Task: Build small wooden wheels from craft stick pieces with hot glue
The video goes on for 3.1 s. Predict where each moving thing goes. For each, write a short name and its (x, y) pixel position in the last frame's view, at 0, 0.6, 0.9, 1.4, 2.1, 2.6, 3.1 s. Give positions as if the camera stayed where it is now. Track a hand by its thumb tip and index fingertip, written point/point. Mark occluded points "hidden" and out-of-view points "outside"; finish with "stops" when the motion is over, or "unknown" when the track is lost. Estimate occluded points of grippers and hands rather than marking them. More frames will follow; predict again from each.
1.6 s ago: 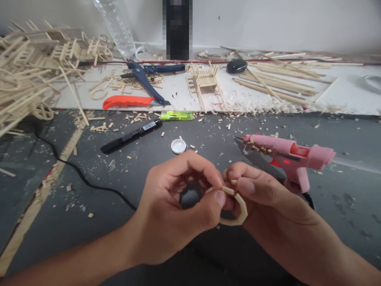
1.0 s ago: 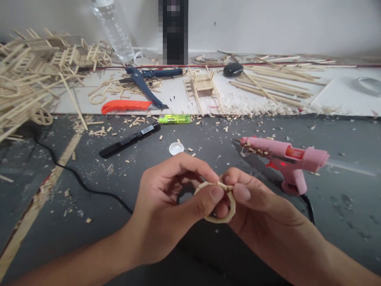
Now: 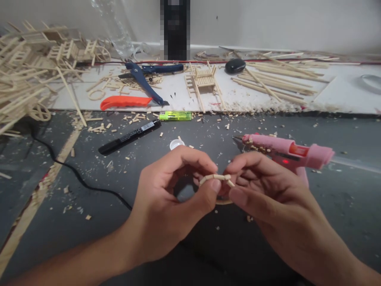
large C-shaped wooden wheel rim: (215, 183) (214, 188) (212, 186) (213, 177) (213, 183) (212, 181) (211, 171)
short curved wooden rim segment: (220, 202) (218, 200) (217, 198) (217, 193) (215, 196) hidden hidden
left hand: (220, 183)/(218, 176) (222, 185)/(227, 183) (220, 180)/(223, 181) (217, 178)/(215, 174) (219, 181)/(225, 176) (222, 181)/(227, 177) (222, 176)/(227, 168)
right hand: (229, 190)/(232, 175) (227, 180)/(228, 183) (224, 176)/(225, 187) (220, 185)/(228, 168) (224, 178)/(224, 182) (220, 184)/(225, 186) (230, 175)/(224, 174)

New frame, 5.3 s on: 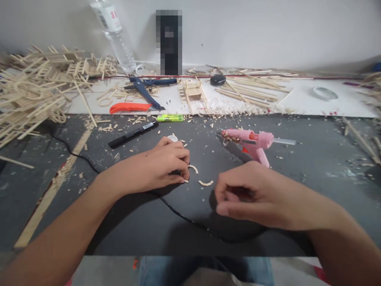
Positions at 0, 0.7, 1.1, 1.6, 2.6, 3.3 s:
large C-shaped wooden wheel rim: (190, 172) (204, 177) (207, 174) stops
left hand: (188, 182)/(184, 185) (208, 170)/(206, 175) (207, 167)/(207, 168) (209, 170)/(207, 171) stops
right hand: (228, 211)/(237, 202) (215, 173)/(216, 179) (220, 163)/(217, 173) (218, 166)/(217, 180) (213, 168)/(209, 178) (218, 166)/(214, 178)

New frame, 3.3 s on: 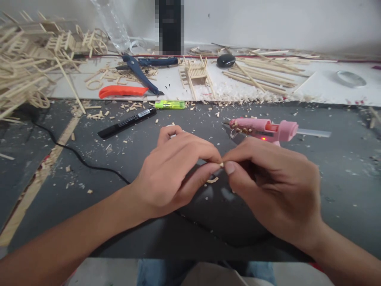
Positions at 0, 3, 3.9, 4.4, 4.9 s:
large C-shaped wooden wheel rim: (214, 169) (198, 160) (198, 160) (195, 139) (191, 132)
pink hot glue gun: (264, 132) (274, 164) (269, 150) (266, 143) (265, 143)
left hand: (217, 164)/(219, 168) (209, 144)/(208, 149) (209, 143)/(208, 148) (197, 130)/(195, 131) (200, 133)/(196, 132)
right hand: (230, 162)/(225, 177) (257, 176)/(232, 158) unknown

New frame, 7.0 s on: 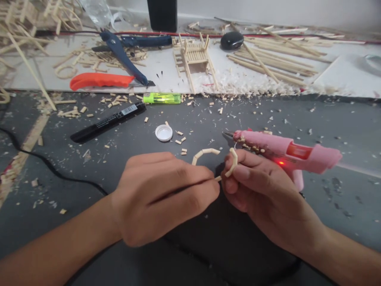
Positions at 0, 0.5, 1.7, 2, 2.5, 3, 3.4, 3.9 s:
large C-shaped wooden wheel rim: (205, 161) (205, 162) (204, 161) (204, 161) (204, 162) (205, 162) (203, 162) (210, 189)
short curved wooden rim segment: (234, 162) (231, 163) (229, 164) (226, 165) (226, 166) (229, 166) (232, 166) (235, 171)
left hand: (203, 195)/(218, 195) (205, 192)/(220, 197) (208, 193)/(217, 196) (208, 192)/(218, 196) (208, 194)/(218, 197) (203, 193)/(220, 201) (204, 196)/(221, 204) (212, 170)/(210, 176)
right hand: (230, 165)/(229, 174) (225, 167)/(224, 171) (226, 166)/(224, 175) (224, 167)/(223, 178) (225, 169)/(223, 180) (226, 169)/(225, 178) (230, 169)/(228, 174) (229, 176)/(233, 180)

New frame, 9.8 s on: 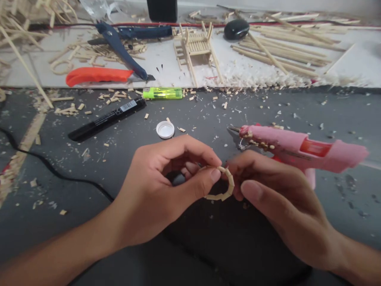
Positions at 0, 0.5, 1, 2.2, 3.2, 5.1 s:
large C-shaped wooden wheel rim: (214, 186) (213, 172) (213, 171) (193, 158) (210, 197) (210, 212)
short curved wooden rim segment: (230, 184) (235, 175) (236, 175) (235, 177) hidden hidden
left hand: (223, 180)/(217, 170) (229, 182)/(230, 155) (229, 178)/(227, 156) (208, 151)/(206, 148) (233, 189)/(223, 178) (242, 195)/(231, 190)
right hand: (235, 183)/(227, 191) (225, 182)/(241, 202) (223, 180)/(245, 201) (223, 186)/(244, 205) (226, 187)/(225, 193) (236, 192)/(223, 198)

